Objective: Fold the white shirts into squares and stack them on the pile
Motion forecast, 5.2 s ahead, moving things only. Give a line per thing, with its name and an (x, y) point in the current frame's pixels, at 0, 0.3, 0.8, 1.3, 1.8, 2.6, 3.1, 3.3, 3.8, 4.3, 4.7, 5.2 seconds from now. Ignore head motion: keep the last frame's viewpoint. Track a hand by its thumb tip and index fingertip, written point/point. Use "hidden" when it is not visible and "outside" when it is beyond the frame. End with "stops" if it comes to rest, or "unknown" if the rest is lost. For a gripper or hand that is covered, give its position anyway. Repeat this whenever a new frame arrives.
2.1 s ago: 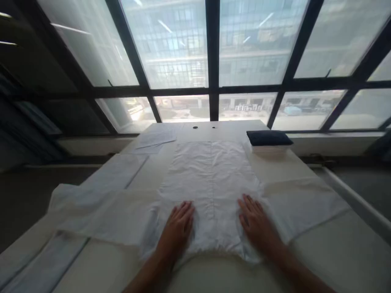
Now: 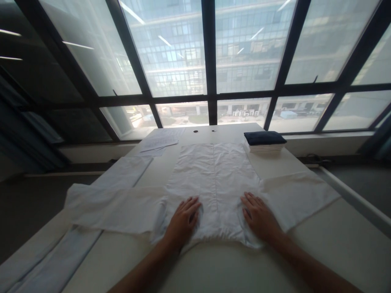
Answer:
left hand: (196, 213)/(202, 204) (199, 206)/(203, 196) (200, 210)/(204, 205) (200, 216)/(199, 206) (200, 213)/(196, 197) (201, 222)/(199, 201) (202, 218)/(207, 217) (211, 236)/(217, 215) unknown
right hand: (246, 209)/(241, 198) (243, 201)/(239, 191) (243, 200)/(239, 190) (235, 209)/(237, 211) (239, 214)/(233, 195) (240, 224)/(231, 204) (234, 220)/(226, 210) (231, 237)/(221, 212) (236, 206)/(231, 196) (237, 210)/(233, 196) stops

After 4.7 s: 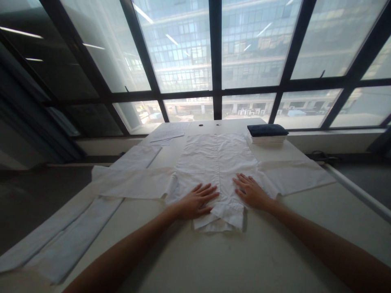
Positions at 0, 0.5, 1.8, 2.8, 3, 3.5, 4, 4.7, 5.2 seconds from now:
left hand: (212, 211)/(221, 194) (211, 214)/(220, 195) (209, 195)/(213, 184) (195, 182)/(196, 174) stops
right hand: (237, 190)/(233, 179) (237, 190)/(233, 181) (230, 202)/(220, 202) (246, 179)/(246, 171) (247, 179)/(246, 171) (247, 179)/(247, 171) (247, 179)/(247, 171) (234, 187)/(229, 176) (245, 179)/(246, 170)

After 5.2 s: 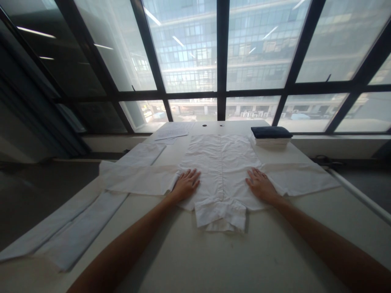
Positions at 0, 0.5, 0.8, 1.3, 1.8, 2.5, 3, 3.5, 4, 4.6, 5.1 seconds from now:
left hand: (198, 182)/(199, 173) (198, 182)/(199, 173) (209, 189)/(213, 180) (203, 184)/(205, 176) unknown

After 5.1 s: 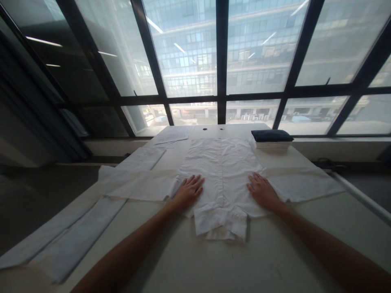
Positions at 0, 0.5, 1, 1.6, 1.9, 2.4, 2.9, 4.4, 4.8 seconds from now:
white long-sleeved shirt: (222, 175) (221, 176) (222, 177) (223, 177) (221, 178) (223, 178) (222, 178) (223, 185) (223, 186)
left hand: (201, 189)/(203, 180) (200, 191)/(203, 182) (214, 185)/(216, 175) (217, 181)/(219, 173) (215, 181)/(217, 173) (216, 181)/(217, 173) (203, 175)/(204, 168) (194, 164)/(190, 159) (217, 163)/(219, 156)
right hand: (249, 185)/(249, 176) (249, 187)/(250, 178) (251, 189)/(250, 180) (233, 187)/(231, 177) (219, 178)/(218, 170) (245, 164)/(249, 159) (245, 165)/(248, 159) (245, 163)/(248, 157) (229, 161)/(227, 154)

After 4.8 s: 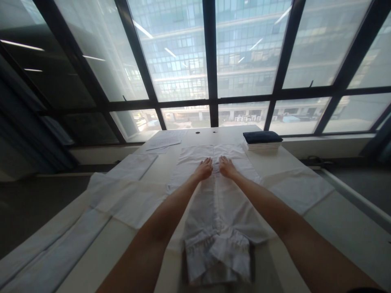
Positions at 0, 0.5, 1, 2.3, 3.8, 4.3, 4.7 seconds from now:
left hand: (210, 167)/(212, 159) (199, 161)/(198, 156) (213, 159)/(214, 152) (211, 150)/(210, 147) (203, 150)/(201, 144) (199, 159)/(198, 155) (193, 159)/(192, 156)
right hand: (222, 165)/(220, 157) (228, 159)/(229, 154) (214, 156)/(212, 151) (213, 150)/(214, 146) (222, 148)/(223, 145) (226, 159)/(227, 154) (235, 158)/(236, 154)

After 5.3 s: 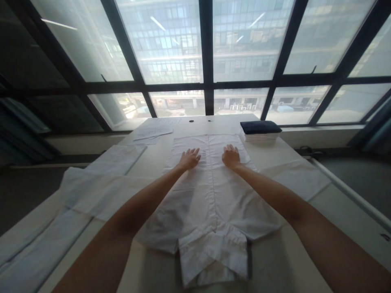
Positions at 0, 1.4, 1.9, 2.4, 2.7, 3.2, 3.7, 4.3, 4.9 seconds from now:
left hand: (200, 155)/(199, 148) (200, 189)/(201, 176) (207, 192)/(209, 179) stops
right hand: (225, 152)/(224, 148) (228, 169)/(230, 162) (223, 183)/(224, 172) (233, 182)/(234, 171) (234, 182)/(234, 172) (281, 169)/(279, 161) (306, 179)/(306, 172) (271, 176)/(265, 170) unknown

